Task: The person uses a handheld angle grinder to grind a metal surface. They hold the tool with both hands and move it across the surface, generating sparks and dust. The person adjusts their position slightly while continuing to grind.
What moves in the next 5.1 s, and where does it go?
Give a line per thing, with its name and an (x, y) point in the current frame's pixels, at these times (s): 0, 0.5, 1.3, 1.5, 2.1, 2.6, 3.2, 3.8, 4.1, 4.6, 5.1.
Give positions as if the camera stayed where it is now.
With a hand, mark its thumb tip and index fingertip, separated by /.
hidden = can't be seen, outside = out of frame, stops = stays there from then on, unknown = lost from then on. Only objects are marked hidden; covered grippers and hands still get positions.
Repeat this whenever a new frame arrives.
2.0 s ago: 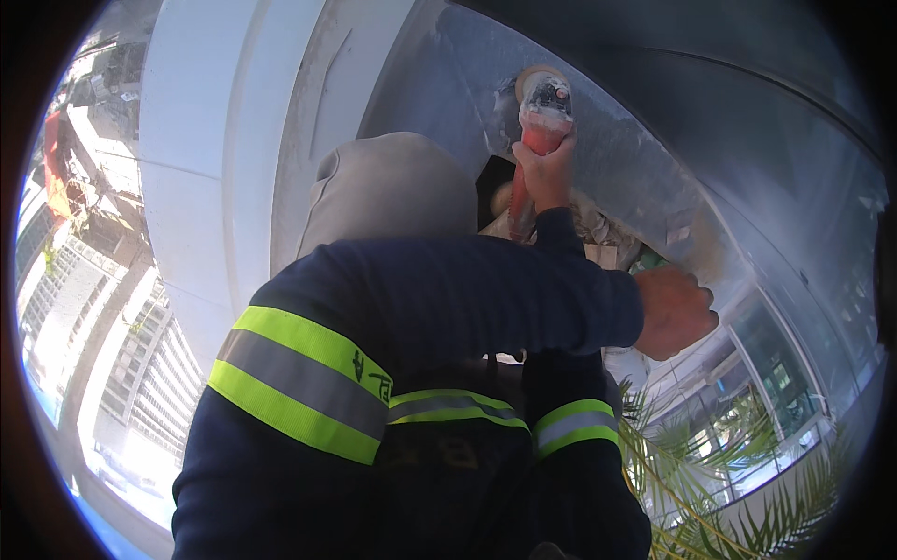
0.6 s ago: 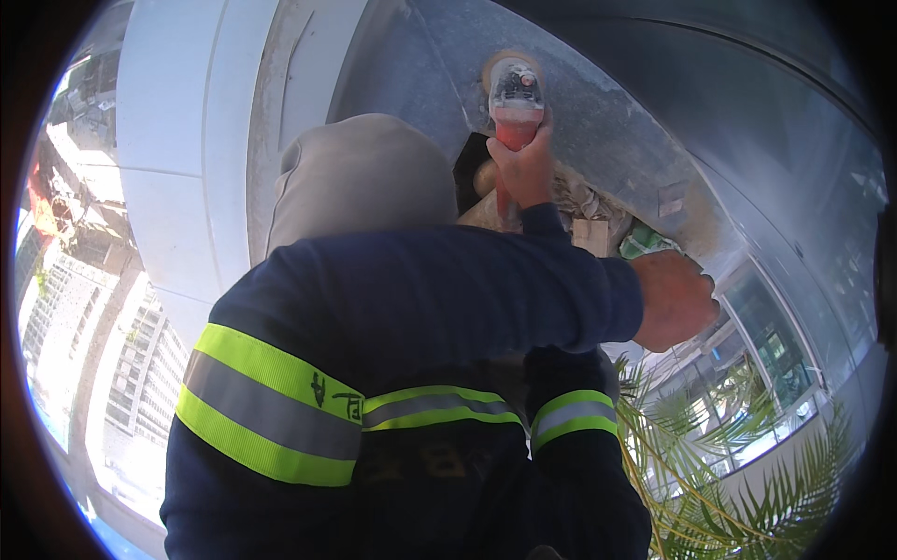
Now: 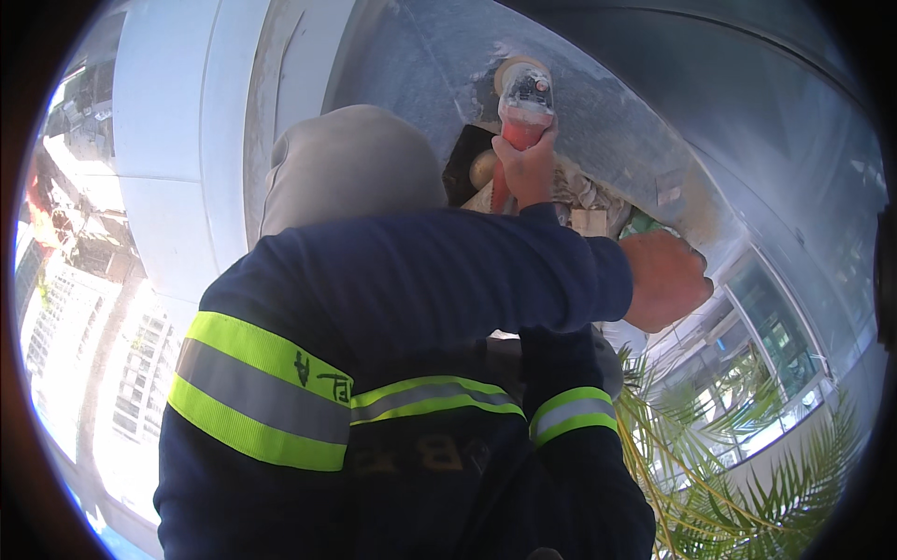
red angle grinder: (521, 132) (521, 152) (502, 155) (509, 158) (507, 167) (498, 169) (500, 174) (687, 259) (677, 251) (680, 280) (676, 300)
crumpled beige sack: (566, 182) (566, 182) (566, 182) (566, 182) (566, 182) (566, 182) (566, 182) (550, 186) (504, 183) (515, 188) (517, 189)
left hand: (667, 304)/(677, 291) (658, 318)/(666, 306) (655, 318)/(664, 307) (657, 315)/(665, 305) (617, 324)/(628, 312) (621, 329)/(635, 316) (604, 330)/(615, 317) (510, 223)/(530, 190) (487, 211)/(494, 145) (494, 204)/(478, 176) (484, 219)/(498, 192)
right hand: (498, 137)/(549, 111) (500, 158)/(549, 133) (487, 165)/(530, 133) (490, 164)/(535, 133) (486, 173)/(538, 150) (479, 176)/(526, 151) (483, 181)/(530, 168) (702, 249)/(715, 241) (684, 247)/(694, 230) (708, 268)/(715, 251) (686, 300)/(696, 279)

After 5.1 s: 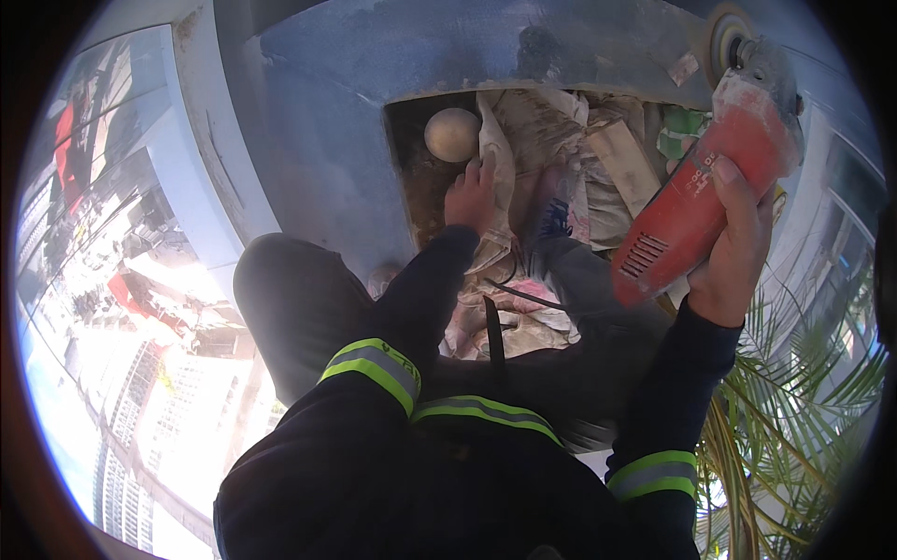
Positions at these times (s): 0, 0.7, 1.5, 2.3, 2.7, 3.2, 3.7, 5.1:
red angle grinder: (712, 175) (715, 207) (504, 135) (470, 125) (466, 131) (434, 130) (442, 125) (435, 129)
left hand: (488, 188)/(485, 153) (472, 184)/(467, 165) (468, 143)/(494, 144) (432, 154)/(462, 145) (435, 160)/(464, 162) (419, 160)/(451, 158) (425, 157)/(451, 157) (427, 158)/(445, 155)
right hand: (720, 162)/(733, 130) (727, 196)/(738, 160) (477, 147)/(537, 114) (440, 143)/(489, 103) (432, 147)/(486, 105) (411, 151)/(451, 92) (413, 147)/(461, 95) (408, 152)/(447, 96)

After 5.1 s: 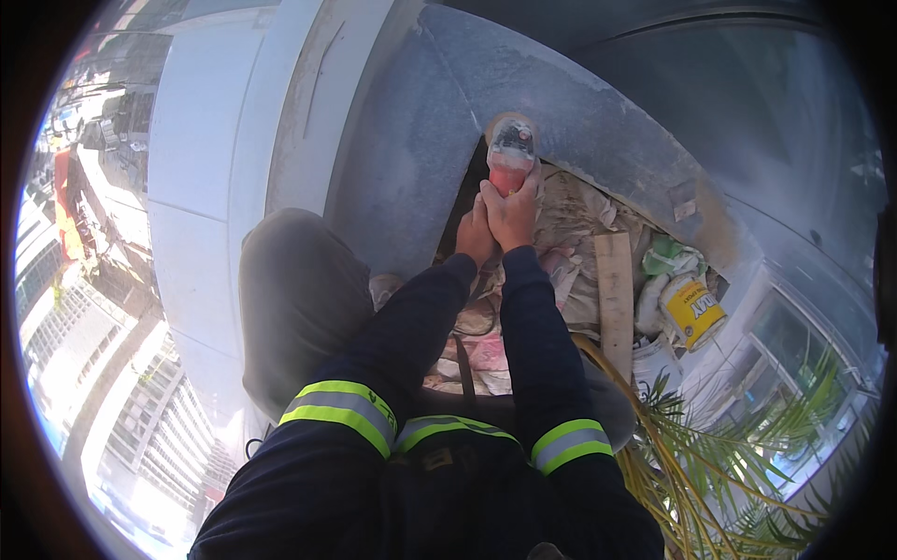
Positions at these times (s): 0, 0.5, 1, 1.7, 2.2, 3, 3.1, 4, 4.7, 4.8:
red angle grinder: (507, 176) (512, 180) (515, 181) (547, 197) (527, 191) (522, 197) (527, 198) (526, 192) (534, 195) (526, 192)
left hand: (486, 197)/(490, 201) (477, 196)/(496, 211) (488, 201)/(495, 210) (509, 209)/(517, 221) (500, 211)/(507, 214) (501, 222)/(503, 219) (503, 223)/(502, 219) (495, 209)/(511, 220) stops
right hand: (486, 184)/(535, 158) (490, 183)/(543, 166) (492, 187)/(544, 164) (523, 201)/(573, 193) (509, 198)/(559, 181) stops

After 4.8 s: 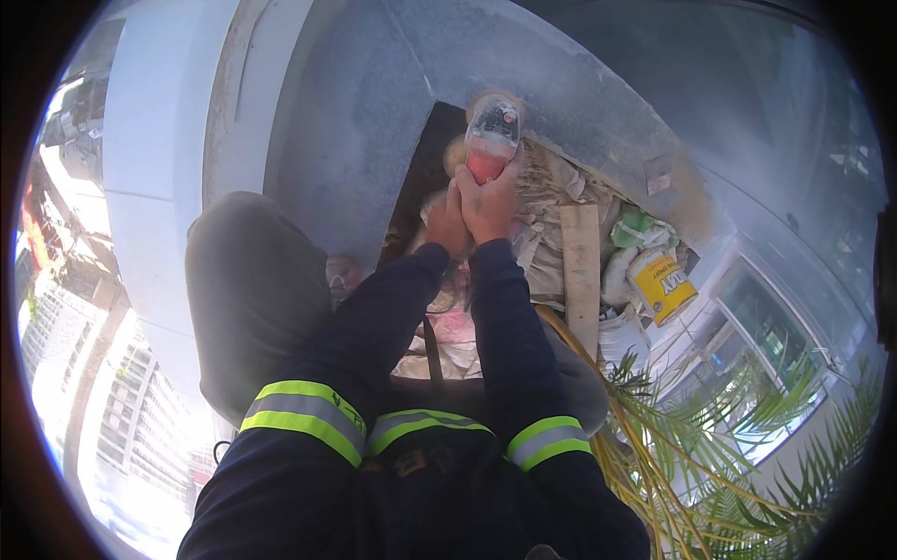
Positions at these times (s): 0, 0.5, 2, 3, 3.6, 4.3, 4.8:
red angle grinder: (486, 162) (488, 158) (492, 164) (469, 155) (501, 136) (478, 105) (466, 97)
left hand: (454, 181)/(468, 194) (457, 176)/(471, 181) (462, 180)/(468, 188) (445, 177)/(460, 184) (440, 111)/(431, 108) (333, 31)/outside (326, 28)/outside
right hand: (462, 169)/(522, 147) (463, 162)/(523, 143) (468, 169)/(522, 148) (446, 160)/(503, 125) (473, 132)/(530, 113) (457, 107)/(519, 89) (448, 100)/(507, 83)

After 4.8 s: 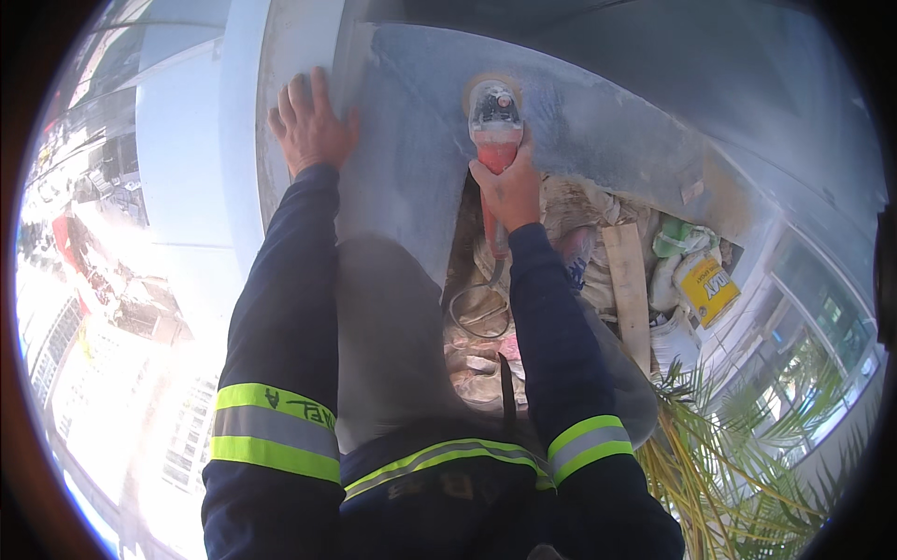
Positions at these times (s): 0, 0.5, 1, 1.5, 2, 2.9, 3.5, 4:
red angle grinder: (496, 154) (502, 132) (484, 118) (489, 118) (467, 116) (533, 118) (589, 125) (524, 119)
right hand: (480, 162)/(532, 130) (475, 135)/(536, 110) (469, 131)/(531, 109) (470, 129)/(532, 103) (448, 126)/(504, 99) (515, 123)/(572, 106) (573, 124)/(617, 124) (505, 125)/(559, 106)

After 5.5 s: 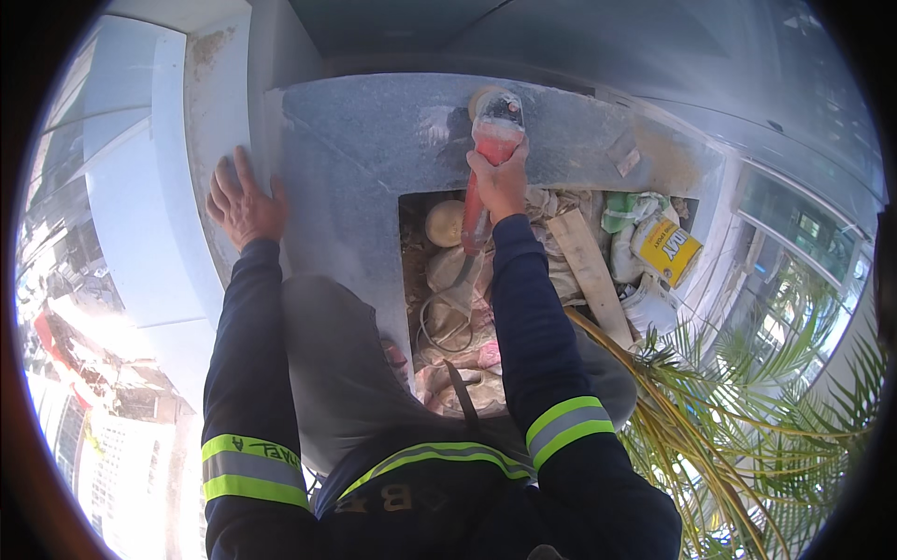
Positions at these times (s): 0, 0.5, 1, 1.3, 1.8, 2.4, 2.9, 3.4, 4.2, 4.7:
red angle grinder: (493, 150) (430, 165) (489, 162) (467, 168) (468, 168) (410, 181) (453, 182) (443, 195) (449, 182) (457, 181)
right hand: (471, 154)/(524, 132) (411, 176)/(463, 136) (468, 167)/(518, 144) (446, 177)/(497, 144) (452, 176)/(500, 151) (403, 196)/(444, 153) (442, 195)/(486, 159) (438, 209)/(479, 166) (441, 198)/(481, 159) (446, 190)/(491, 155)

